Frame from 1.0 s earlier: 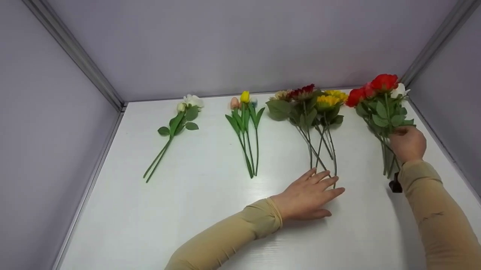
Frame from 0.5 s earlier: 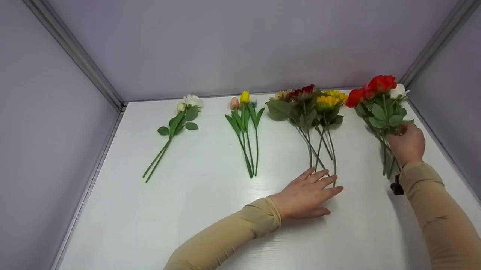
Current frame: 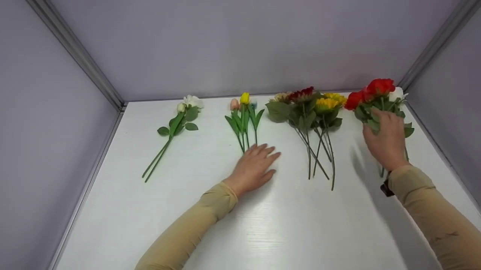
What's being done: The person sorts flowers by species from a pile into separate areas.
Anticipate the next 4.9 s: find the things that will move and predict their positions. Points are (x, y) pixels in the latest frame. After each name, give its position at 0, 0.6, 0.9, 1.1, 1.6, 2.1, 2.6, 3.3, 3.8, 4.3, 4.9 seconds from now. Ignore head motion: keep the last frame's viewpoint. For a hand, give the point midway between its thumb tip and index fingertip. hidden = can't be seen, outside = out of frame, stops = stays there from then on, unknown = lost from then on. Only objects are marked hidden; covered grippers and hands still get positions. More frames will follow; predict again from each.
white tulip: (171, 138) (171, 138) (171, 138) (171, 138) (169, 140) (162, 137) (202, 126) (270, 124) (272, 130) (234, 133) (234, 138)
left hand: (276, 160) (169, 151) (159, 159) (157, 161) (156, 160) (153, 156) (195, 150) (266, 159) (275, 161) (240, 149) (238, 151)
right hand: (366, 117) (247, 158) (208, 167) (195, 169) (199, 170) (212, 163) (237, 147) (269, 127) (273, 132) (267, 139) (262, 146)

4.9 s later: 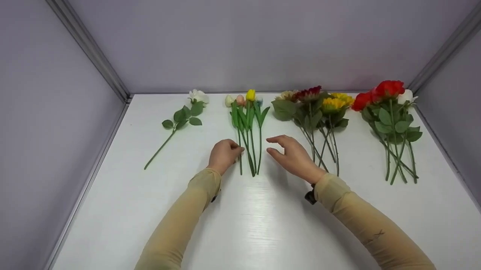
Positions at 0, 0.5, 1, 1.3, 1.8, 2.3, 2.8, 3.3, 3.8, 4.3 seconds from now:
white rose with leafy stem: (175, 130) (175, 130) (175, 130) (175, 130) (190, 117) (264, 109) (297, 123) (359, 123) (385, 132) hidden
left hand: (242, 148) (183, 142) (154, 155) (153, 156) (181, 147) (259, 152) (291, 169) (318, 190) (342, 208) unknown
right hand: (267, 144) (246, 153) (203, 165) (204, 167) (229, 147) (266, 125) (293, 139) (356, 137) (391, 145) unknown

